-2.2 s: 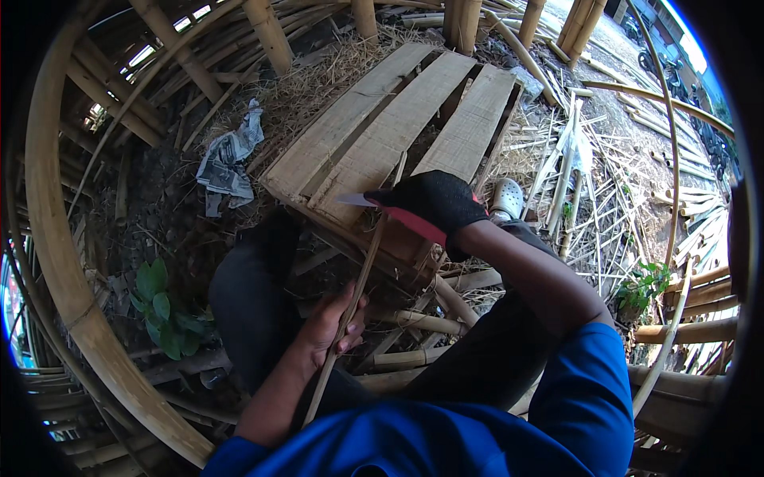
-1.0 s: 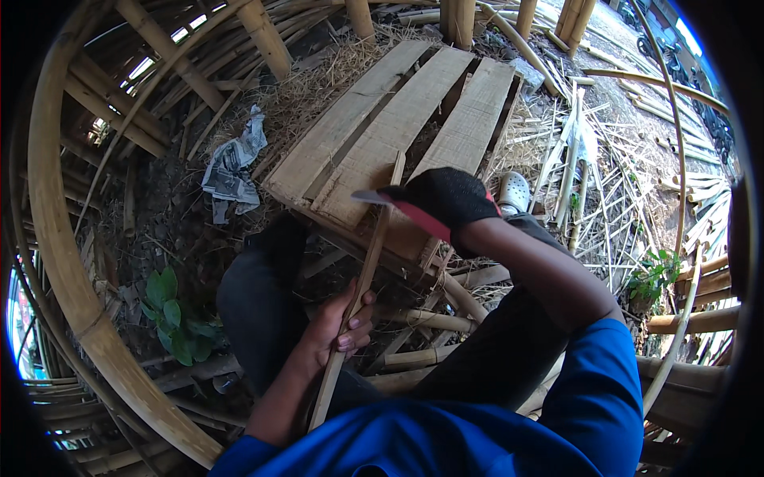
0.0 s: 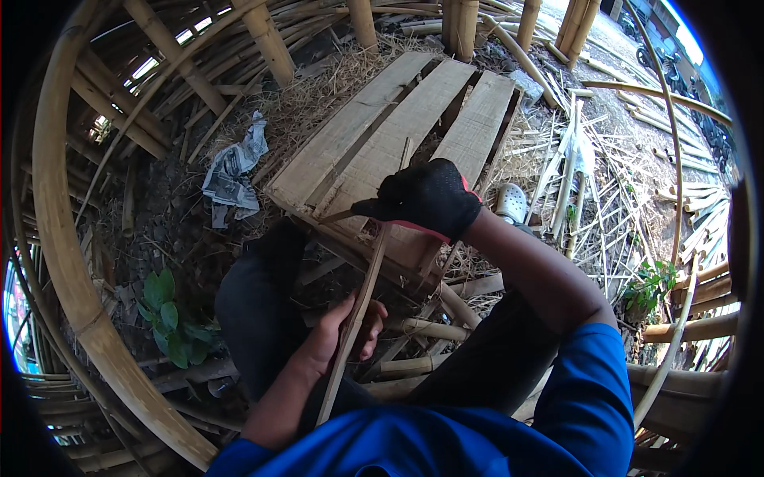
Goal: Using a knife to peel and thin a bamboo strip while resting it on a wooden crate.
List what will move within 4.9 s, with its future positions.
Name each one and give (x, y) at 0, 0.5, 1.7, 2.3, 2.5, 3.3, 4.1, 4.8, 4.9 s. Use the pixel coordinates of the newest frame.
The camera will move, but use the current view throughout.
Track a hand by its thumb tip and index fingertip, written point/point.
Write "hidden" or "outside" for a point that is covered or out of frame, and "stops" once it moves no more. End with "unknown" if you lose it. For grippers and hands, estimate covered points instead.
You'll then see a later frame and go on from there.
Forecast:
knife with steel blade: (346, 215) (391, 141) (373, 203) (365, 223) (386, 187) (390, 189) (372, 215) (378, 187) (403, 149)
thin bamboo strip: (368, 286) (375, 270) (367, 281) (368, 279) (371, 278) (374, 276) (372, 278) stops
left hand: (356, 285)/(381, 311) (350, 287)/(370, 321) (346, 283)/(355, 320) (346, 284)/(357, 321) (355, 288)/(362, 323) (356, 287)/(364, 323) (355, 286)/(365, 322) (347, 284)/(352, 321) (347, 283)/(352, 321)
right hand: (375, 214)/(384, 195) (405, 134)/(428, 146) (391, 184)/(411, 189) (382, 207)/(404, 208) (394, 182)/(420, 188) (397, 182)/(427, 190) (379, 210)/(417, 218) (400, 156)/(428, 167) (398, 150)/(429, 160)

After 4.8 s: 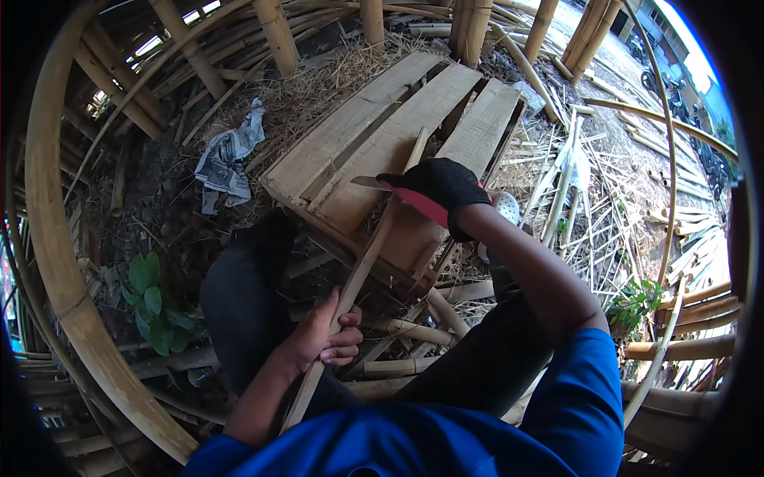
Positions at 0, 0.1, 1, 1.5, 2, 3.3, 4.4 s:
knife with steel blade: (376, 184) (405, 148) (386, 171) (400, 160) (388, 174) (371, 214) (353, 240)
right hand: (402, 155)/(428, 168) (401, 149)/(429, 161) (389, 173)/(425, 183) (400, 167)/(430, 178) (391, 165)/(430, 180) (391, 200)/(418, 213) (372, 233)/(398, 245)

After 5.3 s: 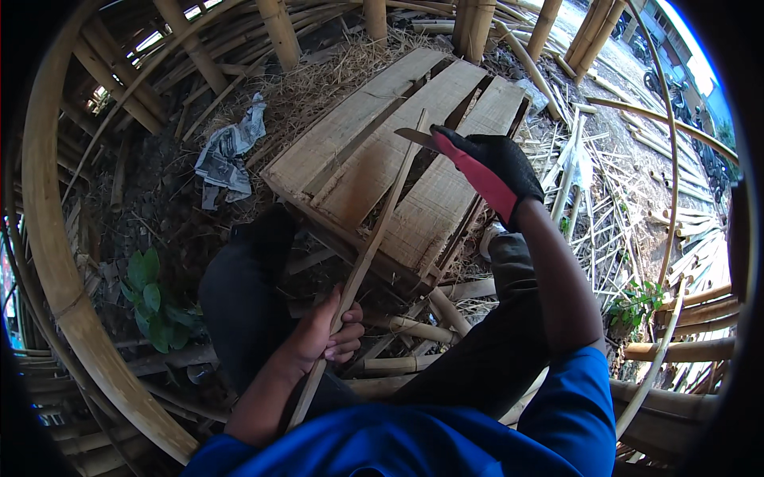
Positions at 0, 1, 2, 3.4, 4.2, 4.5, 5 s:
knife with steel blade: (421, 140) (387, 206) (386, 226) (380, 209) (381, 170) (362, 218) (360, 218)
thin bamboo strip: (362, 268) (367, 290) (375, 294) (363, 284) (363, 287) (357, 298) (349, 317)
left hand: (338, 278)/(345, 319) (352, 284)/(360, 323) (362, 303)/(363, 327) (365, 305)/(375, 298) (359, 306)/(363, 309) (314, 335)/(301, 267) (241, 318)/(231, 223)
right hand: (442, 142)/(456, 153) (398, 210)/(419, 208) (405, 191)/(438, 223) (388, 221)/(412, 209) (386, 192)/(415, 188) (367, 232)/(390, 217) (374, 228)/(396, 213)

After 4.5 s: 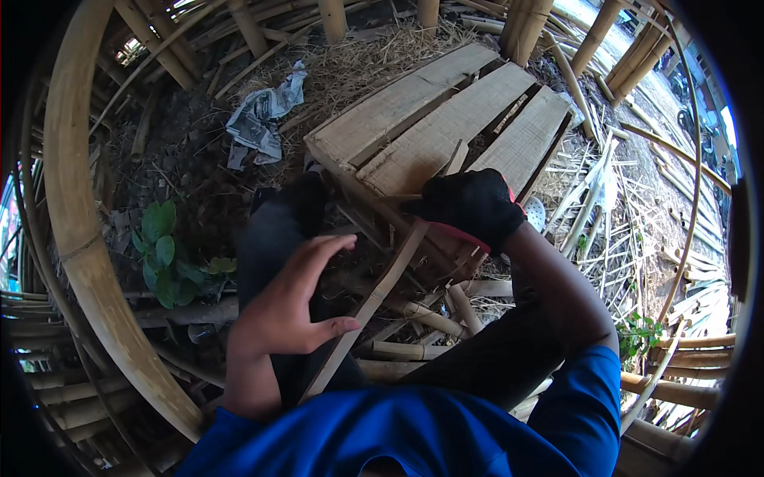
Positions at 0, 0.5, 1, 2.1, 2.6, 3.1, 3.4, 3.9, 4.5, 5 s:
knife with steel blade: (408, 197) (404, 197) (404, 196) (406, 194) (453, 147) (444, 139) (429, 162) (445, 155) (427, 180) (429, 175)
thin bamboo strip: (392, 277) (378, 295) (377, 296) (384, 285) (405, 266) (408, 260) (405, 267) stops
left hand: (349, 308)/(348, 237) (264, 282)/(272, 182) (292, 287)/(252, 178) (322, 246)/(308, 193) (390, 268)/(407, 293) (389, 265)/(399, 298) (387, 266)/(394, 299) stops
right hand: (414, 212)/(435, 201) (419, 209)/(439, 199) (416, 204)/(438, 197) (417, 207)/(438, 198) (472, 160)/(473, 150) (457, 142)/(468, 163) (445, 163)/(461, 181) (451, 165)/(464, 182) (449, 170)/(458, 187) (450, 180)/(456, 184)

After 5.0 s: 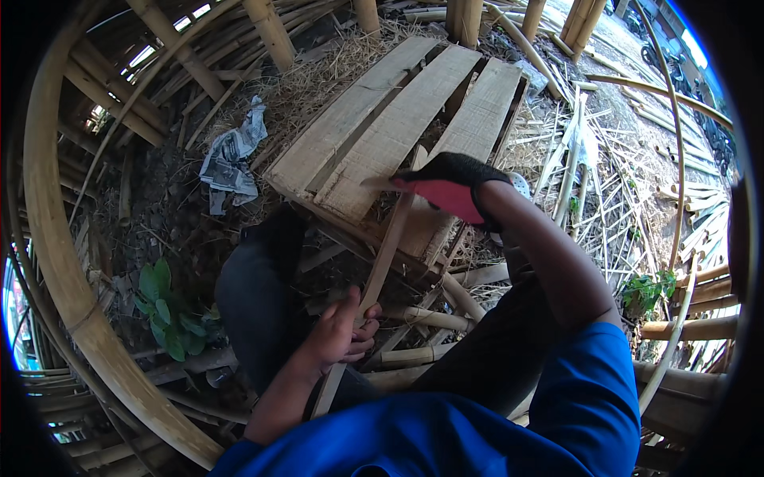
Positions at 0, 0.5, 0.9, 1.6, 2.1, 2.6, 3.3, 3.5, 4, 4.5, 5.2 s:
knife with steel blade: (386, 184) (388, 185) (375, 203) (397, 186) (393, 177) (391, 182) (381, 188) (367, 227) (370, 238) (398, 210) (411, 183)
thin bamboo strip: (376, 280) (380, 281) (382, 279) (388, 279) (381, 281) (381, 282) (378, 283) (379, 286) (383, 283) (391, 285) (390, 284)
left hand: (360, 278)/(372, 315) (365, 282)/(378, 316) (366, 289)/(379, 314) (379, 299)/(378, 314) (364, 282)/(379, 315) (363, 279)/(377, 314) (365, 279)/(378, 313) (362, 285)/(376, 319) (364, 292)/(379, 322) (379, 301)/(382, 325) (373, 301)/(380, 327)
right hand: (404, 184)/(417, 185) (404, 178)/(428, 188) (397, 189)/(411, 183) (411, 183)/(432, 192) (399, 192)/(418, 191) (396, 199)/(426, 203) (401, 184)/(427, 188) (393, 226)/(408, 216) (385, 229)/(427, 236) (413, 193)/(442, 210) (424, 172)/(448, 188)

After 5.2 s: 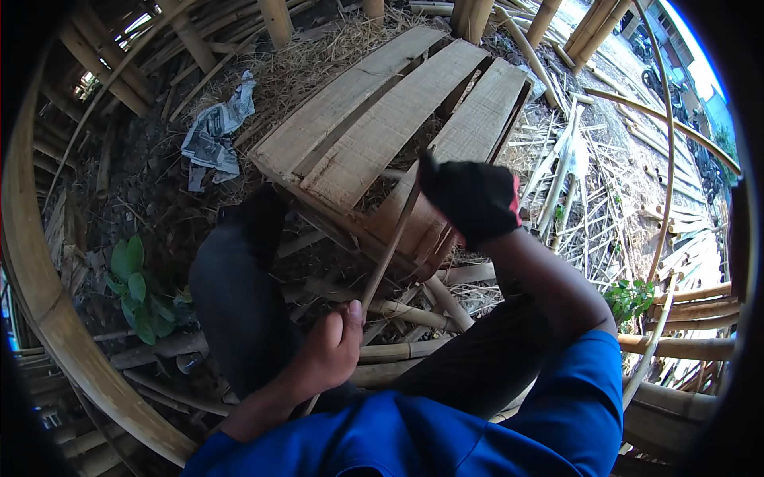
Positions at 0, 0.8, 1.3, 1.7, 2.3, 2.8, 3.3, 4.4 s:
knife with steel blade: (405, 176) (355, 239) (400, 161) (410, 134) (406, 154) (408, 156) (403, 177) (389, 184)
left hand: (356, 298)/(361, 325) (346, 292)/(357, 325) (351, 293)/(361, 323) (346, 282)/(358, 318) (353, 279)/(358, 317) stops
right hand: (421, 166)/(443, 184) (389, 206)/(411, 213) (421, 150)/(448, 175) (434, 124)/(452, 154) (422, 125)/(443, 160) (431, 131)/(449, 166) (432, 143)/(450, 180) (422, 168)/(429, 149)

